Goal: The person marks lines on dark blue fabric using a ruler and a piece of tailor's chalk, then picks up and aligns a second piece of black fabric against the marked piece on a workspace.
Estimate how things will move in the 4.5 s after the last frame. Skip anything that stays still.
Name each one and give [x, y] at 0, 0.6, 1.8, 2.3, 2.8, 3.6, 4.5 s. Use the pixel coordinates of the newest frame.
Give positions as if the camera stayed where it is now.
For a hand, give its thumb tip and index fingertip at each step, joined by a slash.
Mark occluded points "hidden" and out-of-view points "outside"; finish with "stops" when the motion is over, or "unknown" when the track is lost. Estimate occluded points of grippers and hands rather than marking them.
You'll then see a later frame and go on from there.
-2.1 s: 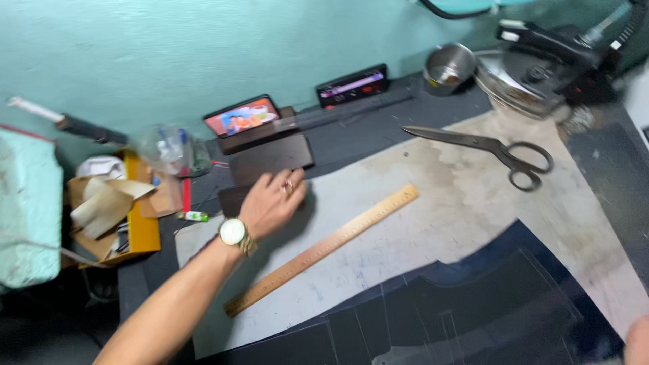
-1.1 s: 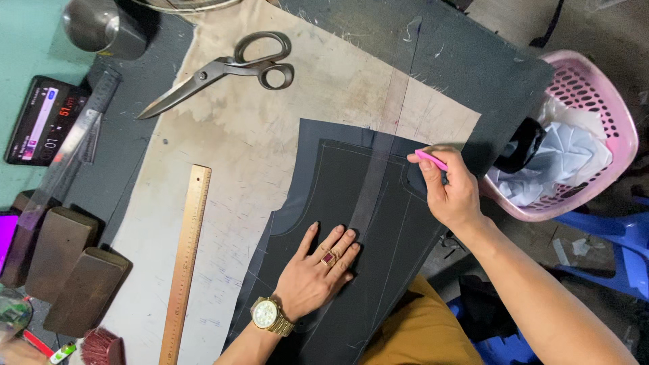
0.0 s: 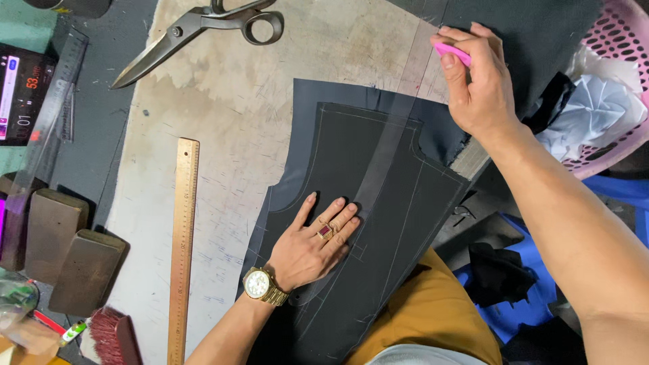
pink tailor's chalk: [452, 54] [450, 57] [450, 56] [450, 55] [450, 55] [429, 97] [457, 183]
left hand: [349, 244]/[360, 218] [348, 245]/[359, 220] [350, 245]/[361, 219] [349, 245]/[361, 219] [347, 241]/[358, 214] [387, 153]/[395, 141] [383, 157]/[394, 139]
right hand: [448, 57]/[444, 43] [445, 59]/[441, 42] [446, 58]/[443, 46] [446, 57]/[442, 44] [447, 56]/[444, 46] [430, 97]/[434, 91] [451, 189]/[458, 183]

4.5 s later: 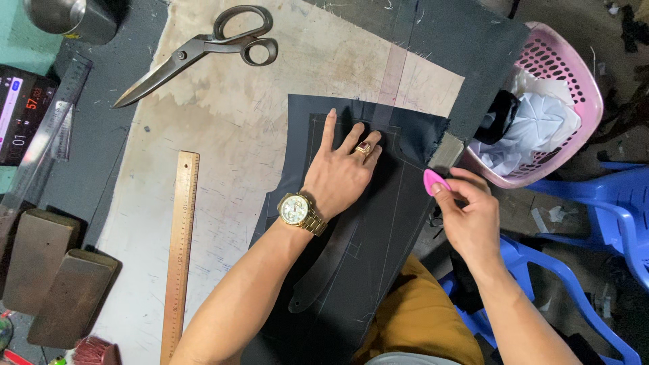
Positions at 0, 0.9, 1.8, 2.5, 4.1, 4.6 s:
clear curved ruler: [375, 142] [378, 140] [377, 137] [375, 136] [241, 300] outside
pink tailor's chalk: [435, 182] [413, 139] [406, 154] [399, 186] [427, 204] [421, 211]
black chalk-marked fabric panel: [350, 235] [348, 233] [347, 239] [347, 242] [311, 288] [311, 288]
left hand: [370, 163]/[378, 147] [370, 164]/[379, 145] [362, 174]/[380, 149] [357, 181]/[377, 149] [241, 340]/[233, 320] outside
right hand: [430, 187]/[436, 183] [415, 135]/[414, 138] [396, 151]/[398, 150] [385, 194]/[384, 191] [427, 205]/[421, 204] unknown

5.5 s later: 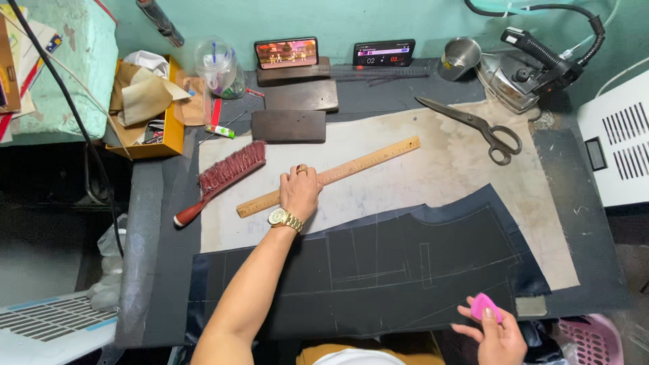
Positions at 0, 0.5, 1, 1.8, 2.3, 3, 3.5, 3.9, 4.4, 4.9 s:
wooden ruler: [329, 176] [432, 219] [495, 257] [496, 256] [495, 251] [494, 249] [499, 254] [410, 235] [263, 237] [323, 277]
pink tailor's chalk: [486, 308] [559, 284] [550, 273] [552, 259] [521, 254] [523, 247] [542, 304] [518, 312] [391, 343] [375, 346]
black chalk-marked fabric panel: [370, 276] [370, 276] [370, 276] [370, 276] [382, 265] [397, 270] stops
left hand: [320, 183]/[313, 179] [445, 256]/[437, 250] [507, 287]/[499, 279] [510, 286]/[501, 280] [511, 284]/[501, 279] [509, 286]/[500, 279] [512, 286]/[500, 280] [405, 284]/[399, 271] [261, 295]/[260, 283] [288, 287]/[290, 281]
right hand: [487, 306]/[479, 304] [561, 283]/[553, 283] [552, 269]/[544, 275] [554, 259]/[546, 262] [519, 251]/[515, 257] [525, 244]/[515, 248] [540, 306]/[533, 312] [519, 321]/[508, 315] [388, 344]/[385, 336] [373, 345]/[371, 342]

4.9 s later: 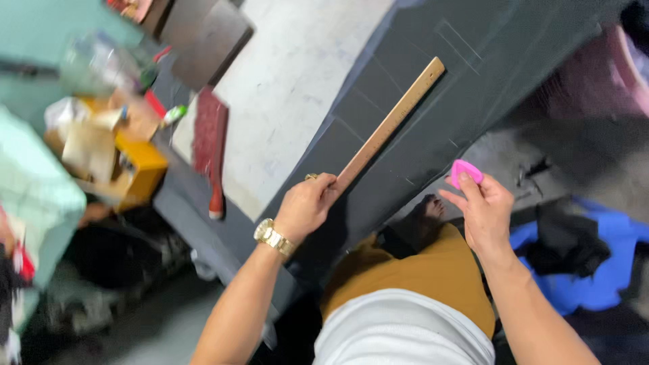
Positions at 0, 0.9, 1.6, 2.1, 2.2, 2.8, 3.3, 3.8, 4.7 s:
wooden ruler: [362, 157] [365, 142] [347, 146] [342, 145] [342, 146] [341, 150] [304, 184] [302, 188] [300, 190]
pink tailor's chalk: [465, 173] [440, 157] hidden hidden hidden hidden hidden hidden hidden
black chalk-marked fabric panel: [411, 137] [411, 137] [415, 115] [408, 127] [413, 130] [424, 130] [404, 148] [406, 150] [398, 157]
left hand: [337, 192]/[335, 185] [348, 180]/[361, 154] [347, 182]/[360, 155] [347, 182]/[360, 156] [346, 182]/[360, 157] [345, 184]/[359, 158] [311, 214]/[327, 190] [313, 217]/[326, 192] [314, 218]/[325, 195]
right hand: [461, 175]/[459, 174] [452, 164]/[452, 163] [420, 147]/[413, 155] [396, 173]/[394, 184] [395, 179]/[393, 188] [388, 188]/[388, 193] [383, 208]/[380, 210] [360, 212]/[358, 217] [331, 233]/[326, 240]

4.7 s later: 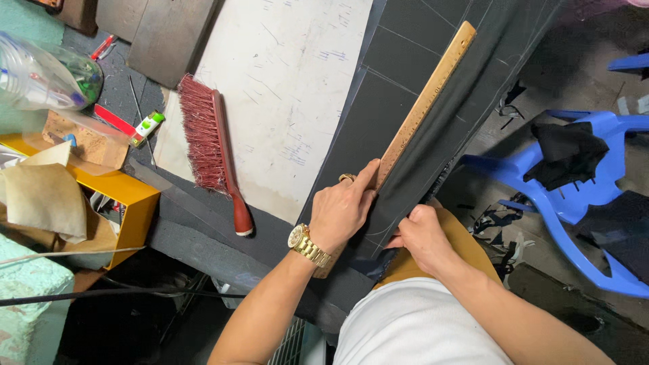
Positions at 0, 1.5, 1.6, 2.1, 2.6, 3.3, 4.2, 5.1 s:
wooden ruler: [393, 151] [324, 153] [299, 139] [311, 140] [311, 140] [311, 140] [278, 158] [387, 104]
pink tailor's chalk: hidden [435, 216] [506, 149] outside outside outside outside outside
black chalk-marked fabric panel: [438, 96] [448, 49] [448, 49] [448, 49] [421, 26] [423, 63] [127, 60] [127, 60]
left hand: [370, 192]/[375, 162] [307, 194]/[303, 177] [286, 192]/[276, 174] [318, 231]/[305, 225] [335, 228]/[334, 244] [390, 123]/[364, 135] [281, 161]/[273, 166] [388, 95]/[388, 107]
right hand: [384, 205]/[378, 215] [427, 216]/[415, 210] [490, 152]/[476, 144] outside outside outside outside outside

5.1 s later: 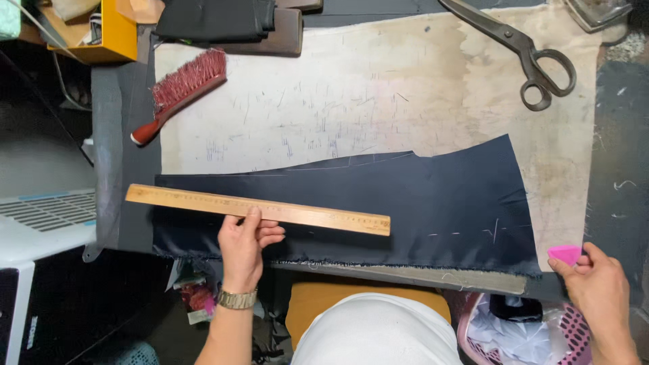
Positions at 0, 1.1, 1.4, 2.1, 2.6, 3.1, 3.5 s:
wooden ruler: [258, 210] [306, 188] [308, 188] [297, 187] [290, 188] [280, 188] [273, 188]
pink tailor's chalk: [564, 254] [402, 131] [387, 130] [362, 145] [346, 152] [336, 154] [327, 157]
left hand: [256, 208]/[255, 211] [303, 186]/[294, 193] [303, 185]/[296, 193] [302, 183]/[296, 192] [300, 182]/[295, 193] [295, 182]/[291, 193] [292, 182]/[289, 191]
right hand: [551, 260]/[586, 243] [410, 145]/[404, 142] [397, 144]/[393, 140] [377, 157]/[372, 152] [364, 161]/[355, 156] [353, 162]/[347, 160] [347, 165]/[340, 160]

